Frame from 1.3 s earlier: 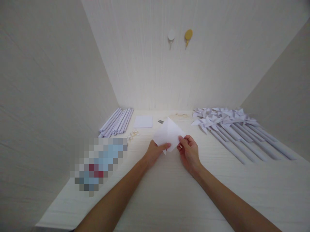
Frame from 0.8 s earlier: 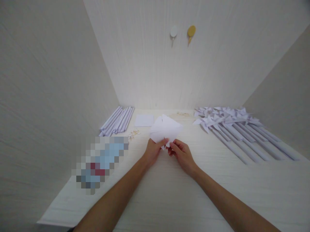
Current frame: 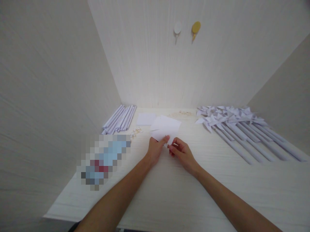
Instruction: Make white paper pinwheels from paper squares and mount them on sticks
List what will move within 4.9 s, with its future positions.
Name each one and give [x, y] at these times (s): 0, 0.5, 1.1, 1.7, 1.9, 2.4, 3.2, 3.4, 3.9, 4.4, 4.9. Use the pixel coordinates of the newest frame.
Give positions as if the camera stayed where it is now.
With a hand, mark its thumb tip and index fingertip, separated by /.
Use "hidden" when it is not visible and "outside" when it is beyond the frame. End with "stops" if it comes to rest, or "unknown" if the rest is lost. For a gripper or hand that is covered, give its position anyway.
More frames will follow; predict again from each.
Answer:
white paper square for a pinwheel: [165, 130] [165, 129] [163, 129] [170, 128] [171, 132] [166, 132] [157, 127] [163, 129] [163, 129] [169, 132] [171, 131]
left hand: [169, 136]/[168, 135] [169, 135]/[167, 136] [169, 135]/[165, 133] [165, 134]/[165, 135] [174, 141]/[173, 138] [171, 137]/[169, 136] [163, 131]/[159, 126] [169, 135]/[167, 131] [168, 134]/[165, 132] [173, 139]/[171, 136] [160, 130]/[157, 133]
right hand: [168, 146]/[172, 148] [169, 144]/[171, 146] [168, 147]/[170, 147] [176, 139]/[177, 142] [182, 136]/[183, 139] [170, 144]/[171, 150] [170, 144]/[169, 147] [172, 142]/[172, 143] [170, 144]/[171, 147] [167, 145]/[169, 149] [170, 143]/[172, 148]

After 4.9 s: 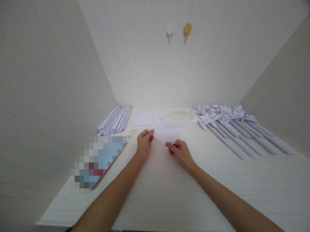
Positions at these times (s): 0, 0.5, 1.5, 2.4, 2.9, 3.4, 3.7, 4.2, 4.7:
white paper square for a pinwheel: [166, 131] [168, 134] [161, 130] [160, 129] [157, 131] [160, 131] [157, 130] [160, 131] [157, 130]
left hand: [156, 130]/[153, 133] [170, 144]/[170, 137] [165, 137]/[164, 134] [164, 136]/[161, 129] [161, 134]/[158, 127] [164, 136]/[162, 131] [162, 134]/[160, 131] [164, 136]/[162, 131] [162, 134]/[157, 127]
right hand: [166, 142]/[168, 148] [178, 134]/[182, 140] [166, 142]/[168, 147] [164, 146]/[167, 149] [163, 148]/[165, 149] [163, 146]/[167, 150] [164, 148]/[167, 150] [163, 146]/[167, 149] [167, 146]/[169, 148]

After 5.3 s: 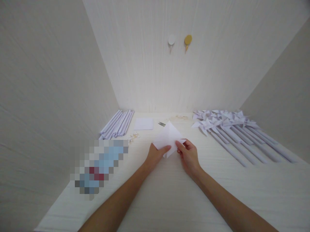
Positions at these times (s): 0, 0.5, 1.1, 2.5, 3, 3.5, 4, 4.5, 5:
white paper square for a pinwheel: [169, 139] [161, 137] [162, 138] [164, 134] stops
left hand: [170, 145]/[169, 142] [163, 138]/[161, 136] [163, 138]/[161, 137] [163, 139]/[161, 138] [163, 139]/[161, 138] stops
right hand: [175, 141]/[176, 142] [172, 144]/[173, 153] [174, 143]/[179, 145] [176, 143]/[176, 142] [177, 143]/[175, 141] stops

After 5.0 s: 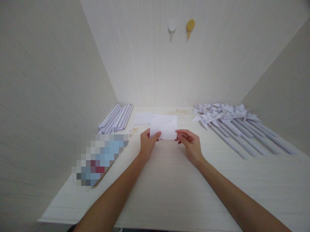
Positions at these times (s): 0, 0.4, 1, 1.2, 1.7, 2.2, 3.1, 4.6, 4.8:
white paper square for a pinwheel: [164, 127] [166, 133] [167, 136] [168, 137] [169, 138] [168, 138] [169, 140] [164, 135] [164, 136]
left hand: [161, 132]/[159, 134] [167, 138]/[164, 134] [166, 136]/[166, 136] [168, 137]/[167, 137] [169, 140]/[168, 139] [169, 140]/[167, 138] [167, 135]/[166, 134] [166, 136]/[162, 134] [166, 137]/[163, 134]
right hand: [177, 136]/[176, 133] [177, 138]/[174, 135] [173, 138]/[174, 140] [172, 138]/[173, 140] [171, 138]/[173, 141] [171, 139]/[173, 141] [173, 139]/[178, 125] [169, 137]/[170, 140] [168, 136]/[170, 141]

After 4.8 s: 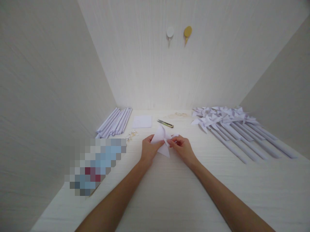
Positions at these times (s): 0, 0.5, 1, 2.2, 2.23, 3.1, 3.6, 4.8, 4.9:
white paper square for a pinwheel: [163, 140] [163, 140] [163, 140] [168, 145] [168, 145] [162, 137] [163, 137] [165, 139] [164, 139]
left hand: [165, 141]/[162, 138] [165, 142]/[162, 139] [166, 142]/[163, 138] [168, 144]/[167, 141] [168, 144]/[167, 142] [161, 136]/[159, 134] [163, 138]/[162, 137] [167, 140]/[166, 139] [166, 140]/[166, 139]
right hand: [167, 141]/[169, 145] [167, 141]/[170, 146] [167, 141]/[170, 146] [171, 142]/[177, 131] [171, 142]/[177, 131] [169, 148]/[165, 149] [167, 142]/[167, 144] [169, 139]/[171, 144] [169, 139]/[170, 144]

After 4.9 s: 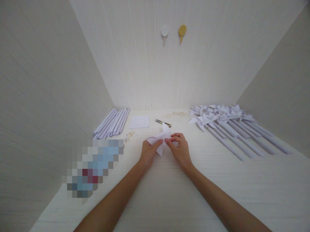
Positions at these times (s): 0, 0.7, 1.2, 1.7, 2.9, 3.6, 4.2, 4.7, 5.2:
white paper square for a pinwheel: [162, 139] [162, 137] [164, 138] [166, 140] [166, 151] [159, 139] [160, 138] stops
left hand: [164, 140]/[163, 139] [163, 139]/[162, 138] [165, 139]/[163, 136] [166, 141]/[166, 138] [165, 150]/[166, 152] [156, 138]/[155, 136] [162, 140]/[161, 139] [163, 141]/[164, 141] [164, 143]/[164, 141]
right hand: [166, 139]/[168, 144] [166, 139]/[169, 142] [166, 140]/[173, 135] [169, 138]/[176, 132] [167, 149]/[170, 131] [168, 146]/[168, 138] [164, 142]/[164, 143] stops

